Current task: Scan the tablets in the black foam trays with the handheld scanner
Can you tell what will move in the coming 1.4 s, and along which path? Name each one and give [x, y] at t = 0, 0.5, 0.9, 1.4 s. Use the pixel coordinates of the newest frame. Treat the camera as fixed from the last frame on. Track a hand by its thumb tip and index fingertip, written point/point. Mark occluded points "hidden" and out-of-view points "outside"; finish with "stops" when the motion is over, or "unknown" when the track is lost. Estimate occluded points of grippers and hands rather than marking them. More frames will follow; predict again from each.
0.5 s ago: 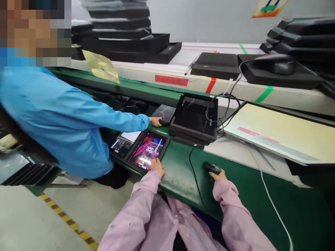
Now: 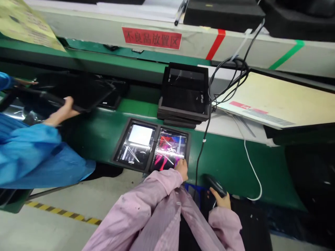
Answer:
black handheld scanner: [215, 185] [202, 172] stops
left hand: [185, 174]/[186, 162] [126, 149]/[122, 145] stops
right hand: [213, 183]/[214, 181] [198, 174]/[207, 171] stops

